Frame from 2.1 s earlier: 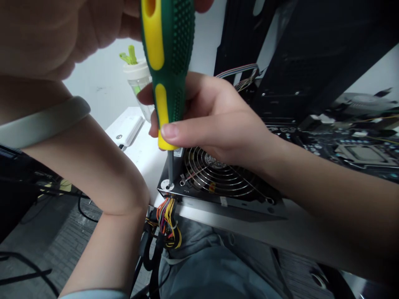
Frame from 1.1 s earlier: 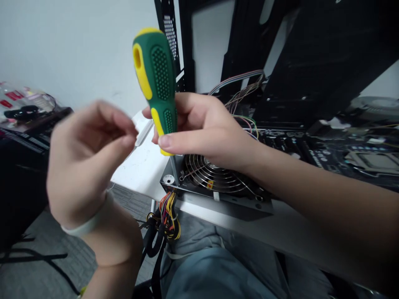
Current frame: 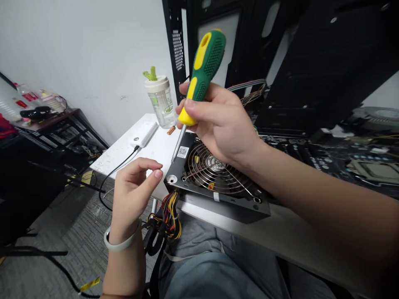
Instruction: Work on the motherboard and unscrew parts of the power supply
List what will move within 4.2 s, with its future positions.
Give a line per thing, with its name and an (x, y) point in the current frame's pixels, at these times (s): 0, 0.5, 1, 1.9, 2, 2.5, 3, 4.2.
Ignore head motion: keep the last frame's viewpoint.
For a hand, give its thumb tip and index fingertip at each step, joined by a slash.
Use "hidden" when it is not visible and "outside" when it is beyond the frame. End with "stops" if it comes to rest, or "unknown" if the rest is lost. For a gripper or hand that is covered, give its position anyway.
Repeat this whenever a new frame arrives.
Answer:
green and yellow screwdriver: (197, 91) (199, 92) (201, 89) hidden hidden (335, 124) hidden (314, 116)
left hand: (163, 168)/(160, 167) (171, 179)/(174, 180) (173, 177)/(176, 180) (196, 90)/(205, 95) (197, 102)/(204, 108) (196, 113)/(198, 117) (197, 114)/(197, 116) (189, 112)/(188, 113)
right hand: (174, 105)/(181, 92) (179, 104)/(183, 93) (181, 101)/(194, 100) unknown

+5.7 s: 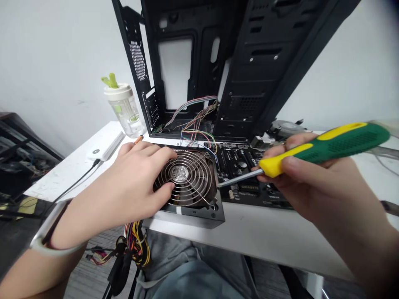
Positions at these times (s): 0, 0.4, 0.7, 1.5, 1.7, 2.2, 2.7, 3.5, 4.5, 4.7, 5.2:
green and yellow screwdriver: (309, 154) (315, 157) (319, 126) (253, 137) (251, 139) (270, 134) (302, 124) (299, 128) (270, 278) (215, 263) (142, 224)
power supply with cables: (178, 186) (178, 186) (178, 186) (178, 186) (178, 186) (178, 186) (178, 186) (178, 186) (161, 188) (144, 176) (126, 162)
round wire fan grille: (181, 175) (181, 175) (181, 175) (181, 175) (181, 175) (181, 173) (185, 161) (122, 146) stops
left hand: (171, 179)/(173, 165) (174, 180)/(177, 167) (175, 181)/(178, 169) (173, 178)/(166, 143) (173, 178)/(167, 141) (175, 173)/(161, 134) (170, 134)/(162, 115) (163, 127)/(162, 119) unknown
right hand: (268, 167)/(290, 149) (253, 167)/(283, 150) (248, 142)/(273, 127) (232, 131)/(245, 134) (232, 134)/(244, 136) (251, 124)/(263, 131) (284, 113)/(296, 120) (285, 119)/(292, 122) (265, 281)/(238, 261) (195, 265)/(182, 228) (105, 214)/(140, 202)

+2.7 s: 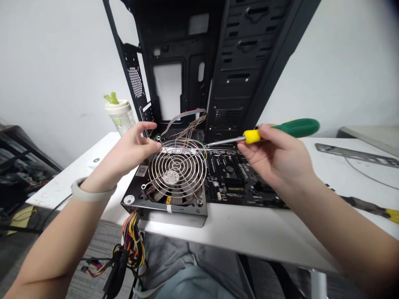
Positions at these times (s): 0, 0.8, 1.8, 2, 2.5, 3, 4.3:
green and yellow screwdriver: (265, 134) (271, 136) (240, 257) (198, 250) (137, 219) (177, 228) (324, 170)
power supply with cables: (168, 188) (168, 188) (154, 189) (140, 180) (124, 168) (121, 164) (123, 159)
round wire fan grille: (177, 166) (121, 155) stops
right hand: (250, 126)/(262, 131) (259, 129)/(265, 132) (230, 254)/(220, 251) (178, 246)/(173, 224) (107, 208)/(136, 202) (147, 224)/(153, 199) (291, 155)/(294, 162)

